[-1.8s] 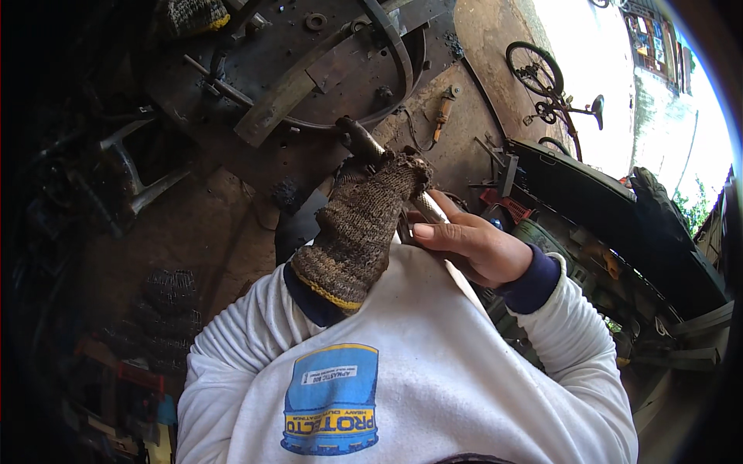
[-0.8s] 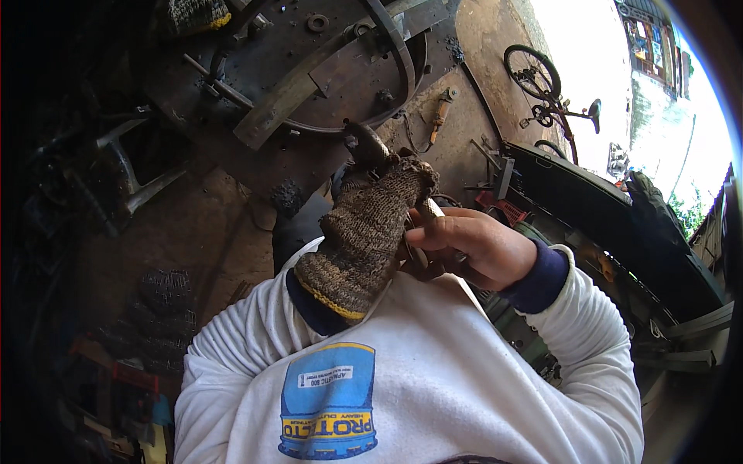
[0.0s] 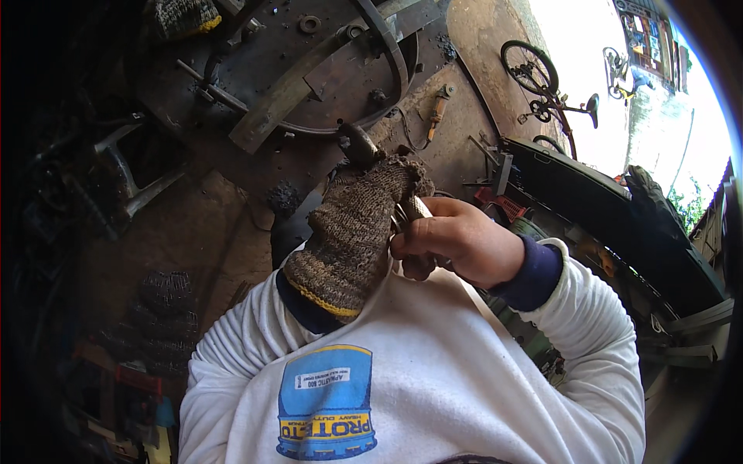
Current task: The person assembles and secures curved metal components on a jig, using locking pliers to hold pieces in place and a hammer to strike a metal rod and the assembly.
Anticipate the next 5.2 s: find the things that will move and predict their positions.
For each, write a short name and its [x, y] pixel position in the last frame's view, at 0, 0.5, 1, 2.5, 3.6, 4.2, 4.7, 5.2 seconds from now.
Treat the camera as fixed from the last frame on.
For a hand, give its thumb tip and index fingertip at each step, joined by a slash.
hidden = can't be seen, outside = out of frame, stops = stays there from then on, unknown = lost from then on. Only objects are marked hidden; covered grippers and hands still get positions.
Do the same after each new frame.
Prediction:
left hand: [393, 217]/[397, 184] [403, 199]/[404, 167] [404, 200]/[418, 185] [415, 211]/[428, 177] [398, 210]/[409, 166] [399, 215]/[405, 169] [405, 221]/[408, 173] [406, 219]/[402, 171]
right hand: [401, 248]/[388, 251] [420, 254]/[438, 227] [433, 240]/[424, 197] [461, 240]/[481, 230] [429, 226]/[390, 189] [428, 212]/[396, 220] [407, 247]/[383, 247] [404, 264]/[392, 261]

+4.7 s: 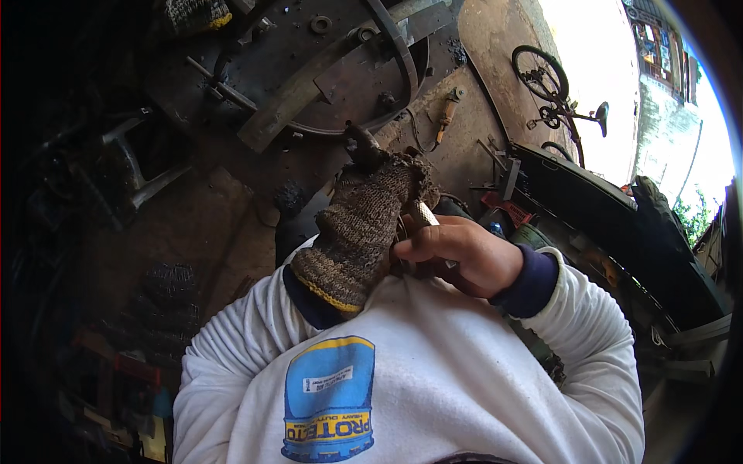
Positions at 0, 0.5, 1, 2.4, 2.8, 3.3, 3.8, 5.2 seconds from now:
left hand: [411, 225]/[415, 178] [411, 223]/[409, 175] [398, 215]/[389, 186] [268, 186]/[238, 159] [243, 132]/[208, 91] [233, 100]/[201, 60] [234, 100]/[206, 62] [259, 124]/[218, 91]
right hand: [412, 251]/[388, 250] [408, 268]/[396, 264] [409, 257]/[380, 241] [464, 175]/[437, 176] [438, 160]/[421, 161] [435, 164]/[424, 163] [425, 163]/[416, 163] [454, 91]/[443, 93]

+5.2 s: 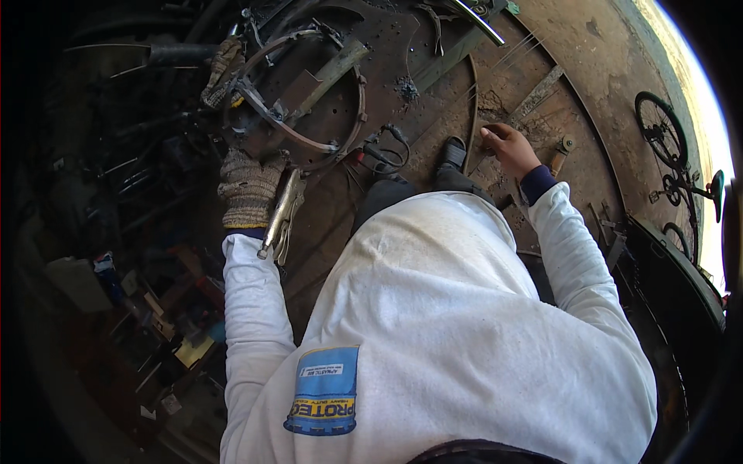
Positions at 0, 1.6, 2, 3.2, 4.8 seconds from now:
locking pliers with red lever: hidden hidden [392, 17] [389, 9] [485, 150]
left hand: [275, 154]/[253, 133] [282, 190]/[260, 170] [258, 187]/[236, 173] [333, 257]/[334, 252] [478, 175]/[473, 160]
right hand: [482, 130]/[483, 134] [460, 59]/[462, 57] [475, 59]/[476, 62] [390, 29]/[402, 28] [474, 146]/[472, 149]

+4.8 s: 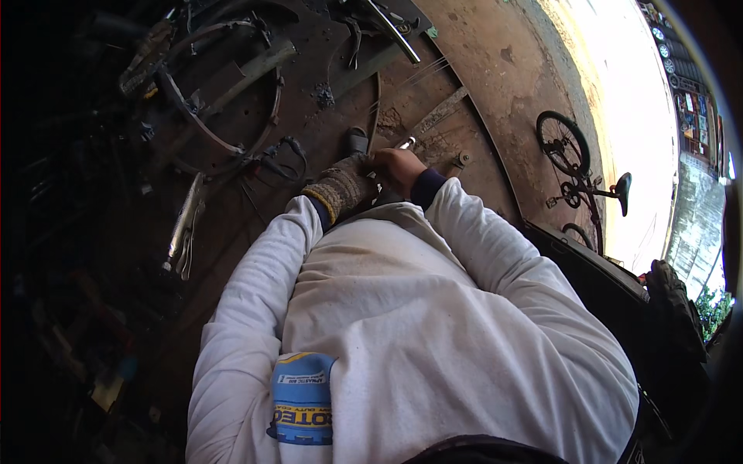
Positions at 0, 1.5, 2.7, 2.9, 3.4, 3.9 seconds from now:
locking pliers with red lever: [392, 157] [304, 116] [310, 111] [302, 111] [298, 111] [291, 114]
left hand: [379, 184]/[374, 170] [338, 144]/[353, 124] [315, 120]/[330, 100] [307, 117]/[325, 98] [307, 107]/[333, 102] [292, 101]/[315, 100]
right hand: [377, 155]/[374, 159] [365, 142]/[365, 129] [350, 122]/[363, 131] [341, 123]/[361, 132] [341, 121]/[358, 135] [348, 128]/[362, 135]

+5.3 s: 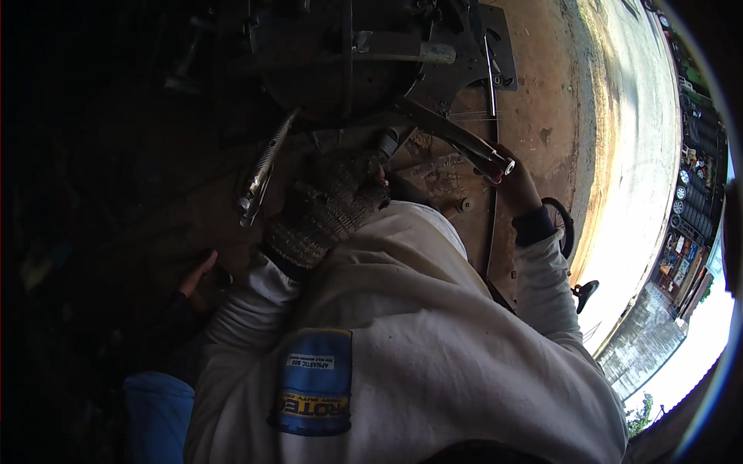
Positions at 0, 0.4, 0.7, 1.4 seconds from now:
left hand: [370, 190]/[370, 183] [267, 174]/[257, 159] [260, 157]/[252, 131] [266, 164]/[257, 133]
right hand: [484, 157]/[477, 150] [442, 183]/[443, 176] [374, 153]/[375, 132] [374, 130]/[373, 116]

